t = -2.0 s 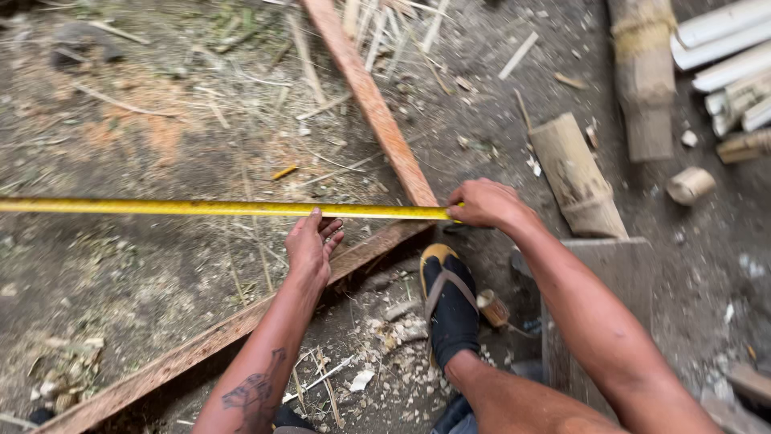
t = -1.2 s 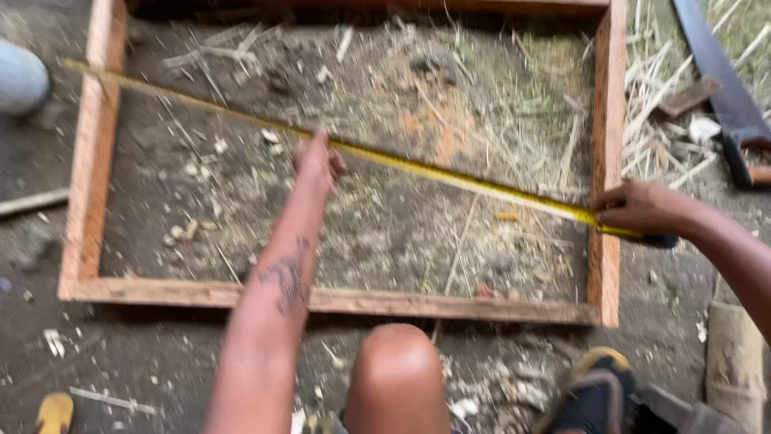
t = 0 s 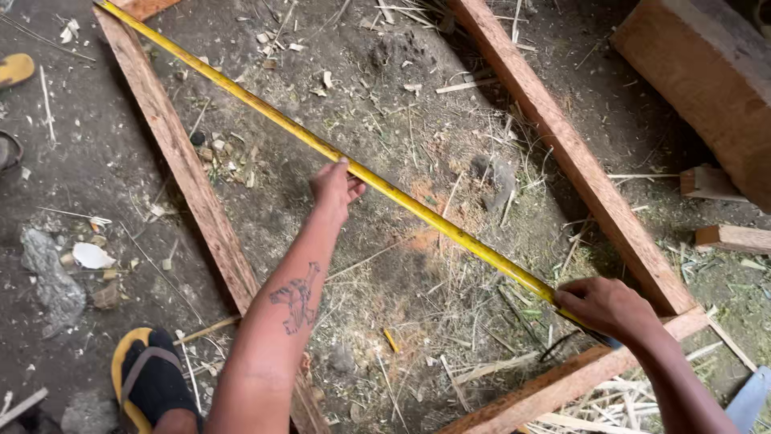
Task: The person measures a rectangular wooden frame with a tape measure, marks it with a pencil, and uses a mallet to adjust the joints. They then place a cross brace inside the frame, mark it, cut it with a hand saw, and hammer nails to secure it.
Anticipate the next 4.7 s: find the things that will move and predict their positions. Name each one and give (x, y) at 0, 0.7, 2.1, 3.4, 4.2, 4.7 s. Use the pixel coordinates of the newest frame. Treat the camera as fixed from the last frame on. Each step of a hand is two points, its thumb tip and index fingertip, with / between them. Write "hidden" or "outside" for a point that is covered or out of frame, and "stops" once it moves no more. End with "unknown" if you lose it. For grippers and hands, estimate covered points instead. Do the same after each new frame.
yellow tape measure: (593, 325) (685, 327) (735, 343) (697, 366) (616, 390) outside
left hand: (344, 160)/(348, 164) (441, 194)/(442, 200) (629, 287)/(628, 295) (419, 191)/(438, 197) (596, 319)/(598, 339) (625, 406)/(620, 416)
right hand: (555, 295)/(559, 301) (655, 311)/(648, 307) (737, 332)/(729, 337) (677, 346)/(681, 345) (624, 347)/(631, 375) outside

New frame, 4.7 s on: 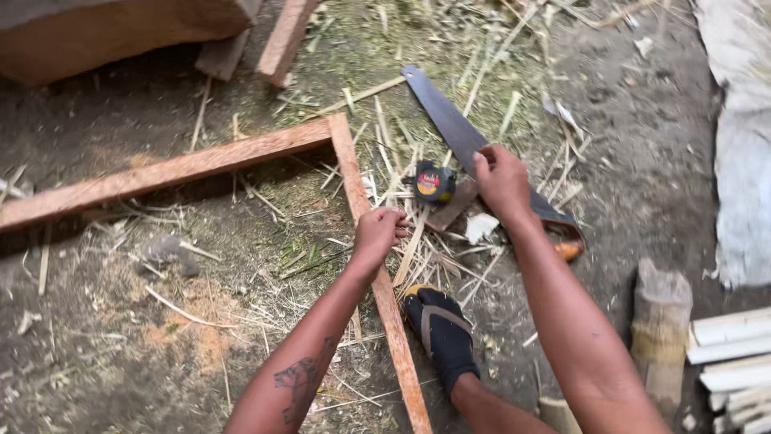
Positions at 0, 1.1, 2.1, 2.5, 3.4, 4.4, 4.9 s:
wooden club mallet: (660, 338) (617, 268) (390, 123) (488, 32) (83, 221) (252, 51) (136, 161)
left hand: (400, 211)/(410, 216) (388, 180)/(394, 178) (308, 190)/(306, 182) (279, 226)/(279, 221) outside (187, 238)/(200, 236) outside
right hand: (478, 157)/(485, 153) (588, 291)/(597, 283) (432, 198)/(437, 146) (448, 121)/(458, 109) (239, 230)/(217, 168) (369, 105)/(369, 50) (277, 183)/(266, 121)

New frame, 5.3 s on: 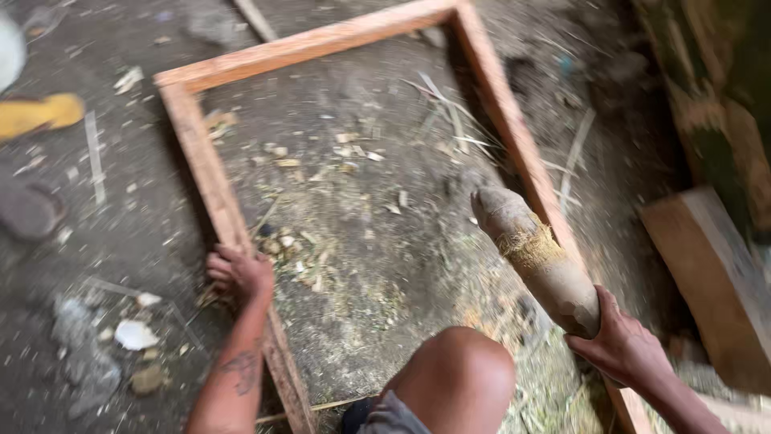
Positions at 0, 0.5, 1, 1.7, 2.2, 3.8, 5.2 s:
wooden club mallet: (535, 256) (433, 145) (324, 65) (307, 123) (311, 125) (226, 15) outside
rectangular wooden frame: (392, 241) (403, 235) (368, 238) (381, 263) (381, 263) (381, 263) (350, 195)
left hand: (262, 258)/(218, 247) (266, 268)/(229, 263) (273, 257)/(230, 261) (324, 273)/(286, 291) (340, 262)/(313, 281) (453, 102)/(441, 109) (521, 81)/(479, 69)
right hand: (568, 338)/(601, 282) (488, 201)/(490, 140) (404, 93)/(377, 64) (366, 150)/(348, 110) (369, 152)/(348, 112) (287, 41)/(260, 10) outside

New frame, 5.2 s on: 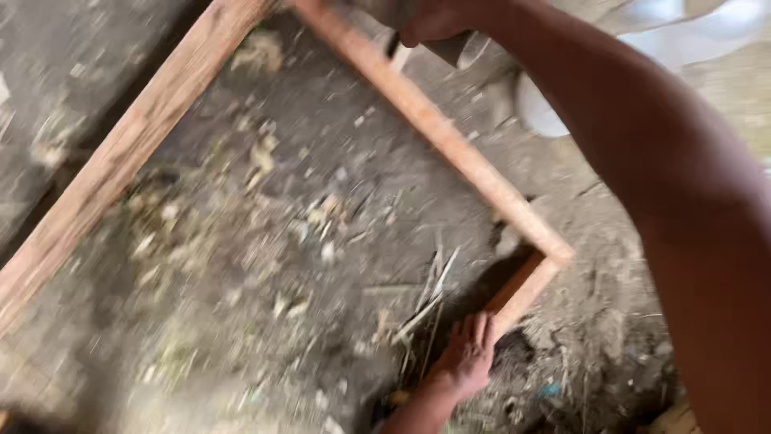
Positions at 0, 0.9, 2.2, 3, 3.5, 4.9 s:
wooden club mallet: (416, 18) (285, 182) (259, 257) stops
rectangular wooden frame: (265, 253) (232, 299) (288, 286) (273, 294) (293, 271) (245, 335)
left hand: (488, 373)/(480, 317) (320, 317)/(327, 314) (178, 108)/(138, 94) (191, 103)/(153, 70) (178, 95)/(136, 38) outside
right hand: (398, 15)/outside (363, 207)/(371, 145) (490, 297)/(532, 293) (365, 397)/(424, 398) outside outside

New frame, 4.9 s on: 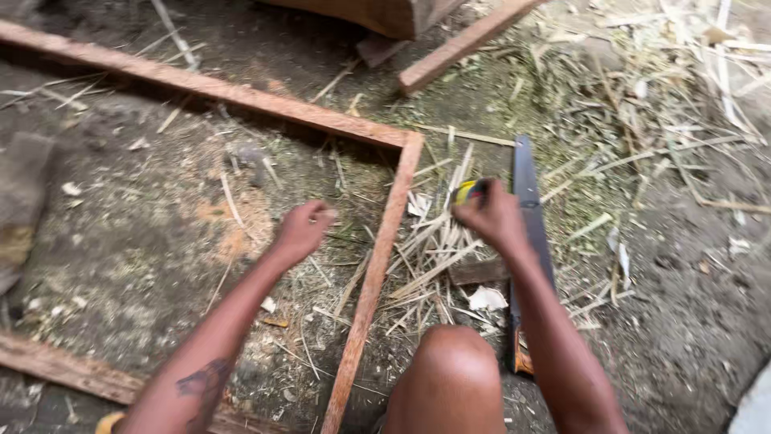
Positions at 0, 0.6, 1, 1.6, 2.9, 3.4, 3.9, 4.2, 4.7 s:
yellow tape measure: (472, 195) (283, 242) (266, 341) (299, 366) (273, 366) (262, 375) (266, 377) outside outside
left hand: (335, 212)/(335, 209) (262, 234)/(281, 241) (254, 272)/(272, 270) (260, 301)/(273, 311) (167, 243)/(178, 244) (157, 245)/(168, 245) (164, 251)/(175, 254) (213, 290)/(224, 292) (241, 349)/(256, 357)
right hand: (455, 213)/(480, 188) (262, 263)/(284, 227) (230, 363)/(267, 302) (277, 387)/(299, 357) (229, 379)/(255, 354) (217, 389)/(238, 370) (222, 393)/(244, 375) outside/(310, 412) outside

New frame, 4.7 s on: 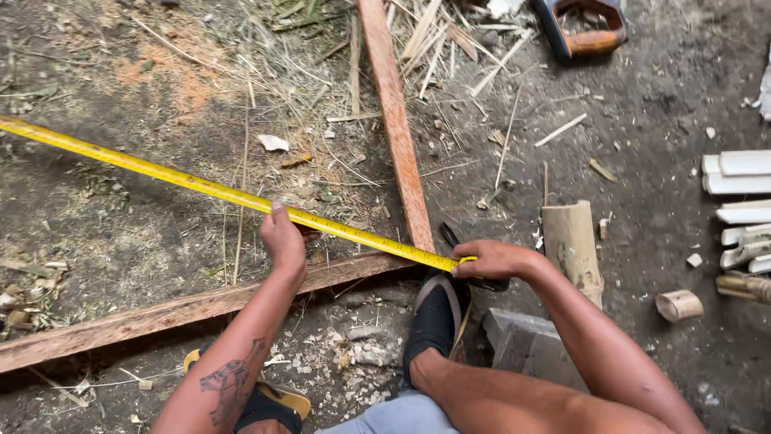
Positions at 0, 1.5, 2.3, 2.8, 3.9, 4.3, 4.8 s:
yellow tape measure: (479, 270) (461, 265) (291, 140) (168, 148) outside (198, 16) (217, 1)
left hand: (275, 204)/(297, 209) (242, 194)/(259, 196) outside outside (2, 213)/outside (77, 134)/(56, 152) (105, 133)/(76, 157)
right hand: (457, 274)/(455, 262) (445, 260)/(445, 258) (267, 141)/(285, 131) (133, 150)/(157, 144) outside (177, 39)/(194, 41) (190, 25)/(204, 26)

